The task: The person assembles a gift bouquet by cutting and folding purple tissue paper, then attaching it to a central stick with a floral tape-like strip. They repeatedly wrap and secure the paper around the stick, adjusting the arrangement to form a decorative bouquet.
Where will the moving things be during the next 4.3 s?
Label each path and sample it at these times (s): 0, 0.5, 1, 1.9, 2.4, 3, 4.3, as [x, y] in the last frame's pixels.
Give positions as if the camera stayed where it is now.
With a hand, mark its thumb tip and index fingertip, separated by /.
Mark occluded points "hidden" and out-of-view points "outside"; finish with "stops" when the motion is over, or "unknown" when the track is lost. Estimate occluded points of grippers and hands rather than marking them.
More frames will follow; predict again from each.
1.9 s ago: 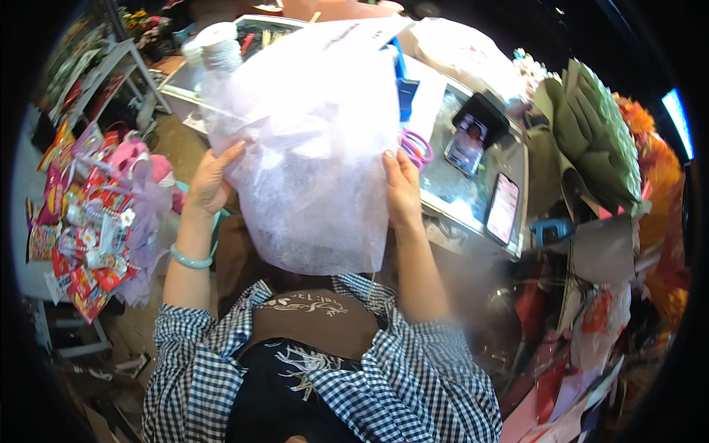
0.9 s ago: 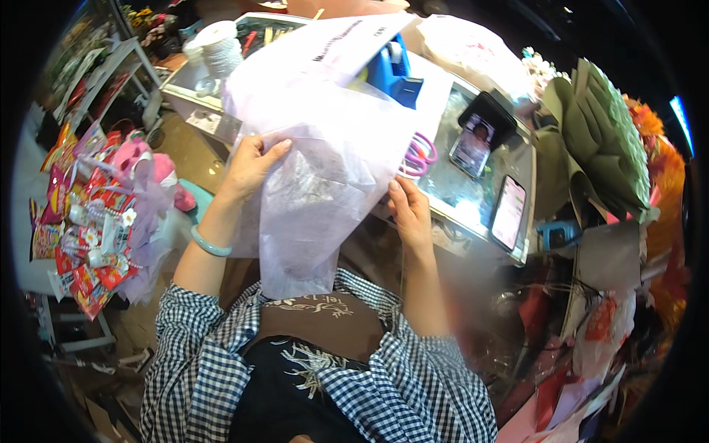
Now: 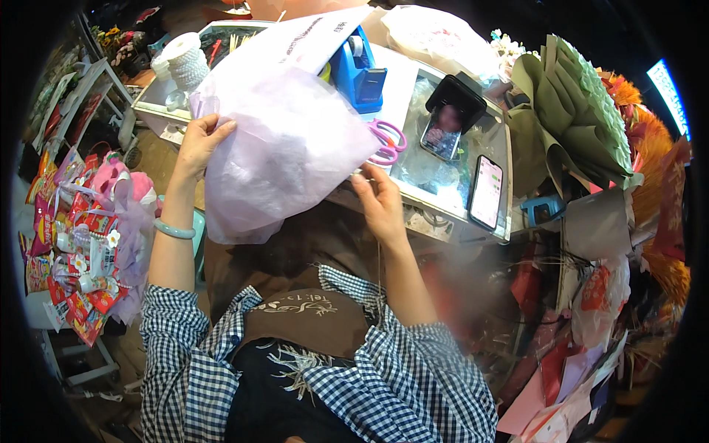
purple tissue paper: [284, 155] [301, 186] [315, 240] [321, 242] [332, 252] [344, 263] [233, 198]
thin wooden stick: [380, 264] [383, 245] [386, 223] [441, 243] hidden hidden [335, 226]
left hand: [236, 124]/[235, 128] [243, 226]/[241, 214] [267, 263]/[262, 250] [263, 249]/[256, 240] [279, 275]/[287, 261] [287, 279]/[300, 270] [167, 194]/[170, 179]
right hand: [356, 176]/[360, 160] [398, 173]/[383, 164] [372, 187]/[354, 186] [416, 228]/[400, 234] [346, 282]/[331, 277] [321, 281]/[306, 268] [308, 206]/[305, 173]

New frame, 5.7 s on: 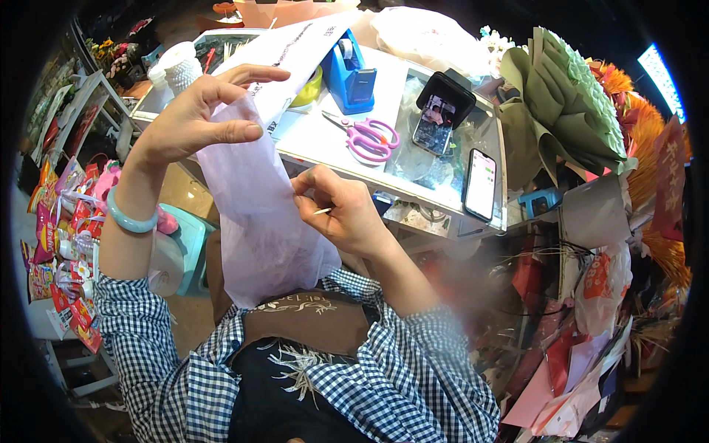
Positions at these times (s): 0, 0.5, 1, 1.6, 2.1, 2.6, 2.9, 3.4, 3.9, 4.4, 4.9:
purple tissue paper: [264, 210] [242, 178] [223, 135] [288, 109] [283, 108] [271, 109] [274, 109] [273, 108] [275, 108] [272, 115] [273, 113]
purple-handled scissors: [364, 136] [364, 136] [364, 136] [364, 136] [364, 136] [364, 136] [364, 136] [364, 136] [361, 141] [379, 224] [351, 226]
thin wooden stick: [323, 210] [333, 232] [340, 247] [352, 216] [347, 206] [369, 185] [455, 199] [388, 151] stops
left hand: [257, 143]/[257, 129] [232, 93]/[236, 83] outside [343, 19]/outside [311, 191]/[328, 181] [279, 148]/[297, 140] [284, 150]/[296, 140] [276, 148]/[293, 141] [295, 153]/[314, 149] [316, 152]/[335, 152] [327, 155]/[343, 164]
right hand: [300, 205]/[301, 191] [291, 222]/[290, 204] [313, 227]/[303, 221] [326, 171]/[319, 173] [328, 163]/[320, 163] [449, 240]/[425, 203] [507, 266]/[492, 231] [394, 200]/[403, 166] [370, 145]/[368, 128] [379, 239]/[370, 211] [366, 214]/[331, 212]

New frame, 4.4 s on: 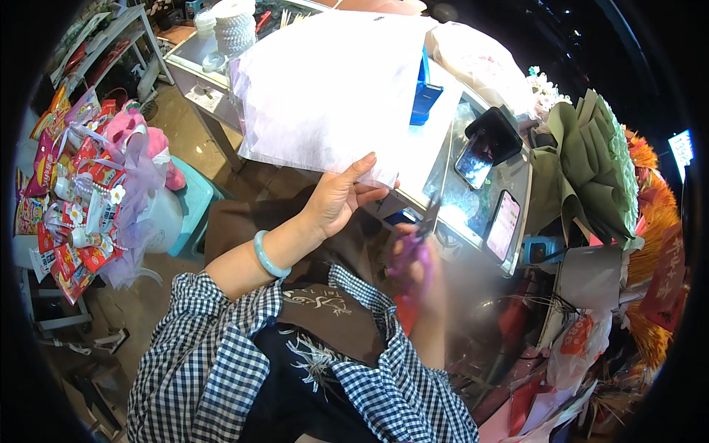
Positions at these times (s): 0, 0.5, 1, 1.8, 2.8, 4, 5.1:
purple tissue paper: [330, 102] [330, 100] [334, 98] [333, 109] [333, 145] [324, 164] [326, 163]
purple-handled scissors: [413, 246] [386, 240] [387, 225] [389, 230] [404, 216] [432, 165] [450, 159]
left hand: [369, 155]/[383, 159] [377, 161]/[385, 172] [382, 166]/[378, 178] [377, 173]/[372, 185] [343, 231]/[345, 227] [273, 269]/[285, 216] [255, 268]/[269, 214]
right hand: [409, 259]/[401, 227] [402, 232]/[363, 218] [413, 212]/[362, 197] [424, 218]/[360, 206] [429, 205]/[391, 204] [463, 158]/[421, 135] [470, 146]/[434, 138]

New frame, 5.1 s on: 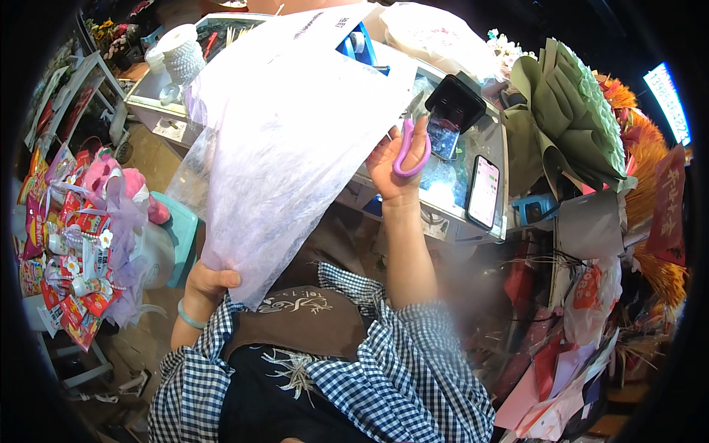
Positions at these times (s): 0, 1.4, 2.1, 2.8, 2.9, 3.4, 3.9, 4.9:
purple tissue paper: [286, 166] [282, 160] [218, 140] [194, 208] [202, 188] [316, 188] [329, 193] [301, 236]
purple-handled scissors: [410, 135] [415, 132] [391, 157] [386, 141] stops
left hand: [236, 280]/[244, 227] [221, 269]/[233, 220] [135, 177]/[158, 148] [123, 155]/[159, 138] [124, 140]/[166, 130] [208, 216]/[225, 213] [240, 215]/[270, 205] [217, 274]/[212, 245]
right hand: [428, 119]/[390, 118] [439, 117]/[413, 130] [396, 164]/[409, 156] [303, 222]/[294, 197] [299, 258]/[291, 236] [354, 231]/[344, 210] [372, 219]/[367, 200] [408, 223]/[386, 182]

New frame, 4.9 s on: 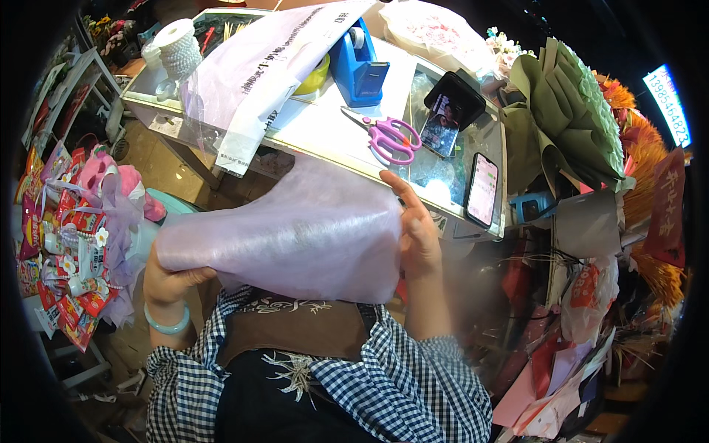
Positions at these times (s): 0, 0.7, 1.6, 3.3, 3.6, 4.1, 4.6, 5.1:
purple tissue paper: [299, 235] [301, 237] [234, 175] [282, 129] [279, 134] [272, 127] [271, 134] [274, 133]
purple-handled scissors: [387, 136] [387, 136] [387, 136] [387, 136] [387, 136] [376, 145] [321, 257] [325, 241]
left hand: [213, 274]/[208, 244] [204, 252]/[212, 232] [227, 199]/[214, 182] [299, 180]/[308, 161] [289, 164]/[305, 155] [281, 148]/[309, 142] [290, 150]/[316, 149] [306, 161]/[318, 160]
right hand: [408, 222]/[385, 180] [387, 222]/[381, 199] [335, 241]/[365, 157] [315, 130]/[316, 121] [340, 135]/[342, 122] [394, 149]/[399, 118] [337, 260]/[312, 240] [354, 232]/[318, 222]

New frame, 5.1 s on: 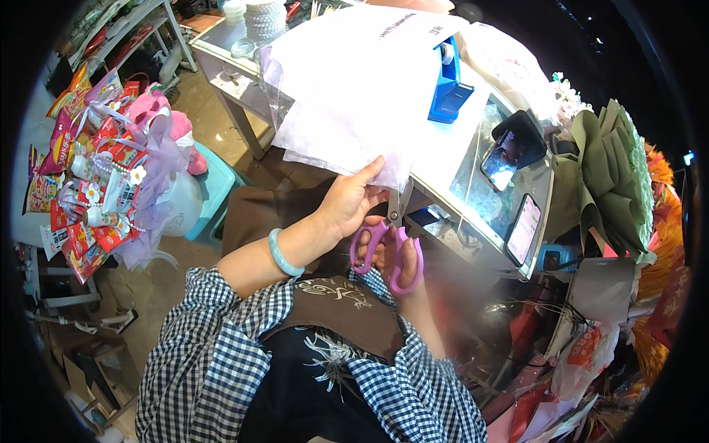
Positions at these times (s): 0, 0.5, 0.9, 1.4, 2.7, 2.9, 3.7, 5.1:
purple tissue paper: [352, 122] [356, 120] [365, 125] [358, 125] [348, 133] [348, 138] [349, 145] [356, 167]
purple-handled scissors: [390, 241] [400, 242] [403, 245] [400, 246] [397, 254] [402, 251] [405, 246] [421, 221]
left hand: [378, 159]/[388, 161] [370, 155]/[385, 169] [384, 161]/[423, 186] [402, 171]/[401, 182] [387, 169]/[389, 185] [387, 173]/[390, 185] [389, 186]/[390, 200] [356, 223]/[366, 220]
right hand: [409, 239]/[373, 220] [421, 237]/[374, 216] [431, 242]/[377, 224] [421, 245]/[376, 223] [422, 246]/[370, 230] [422, 244]/[373, 228] [430, 238]/[379, 225] [437, 204]/[407, 207]

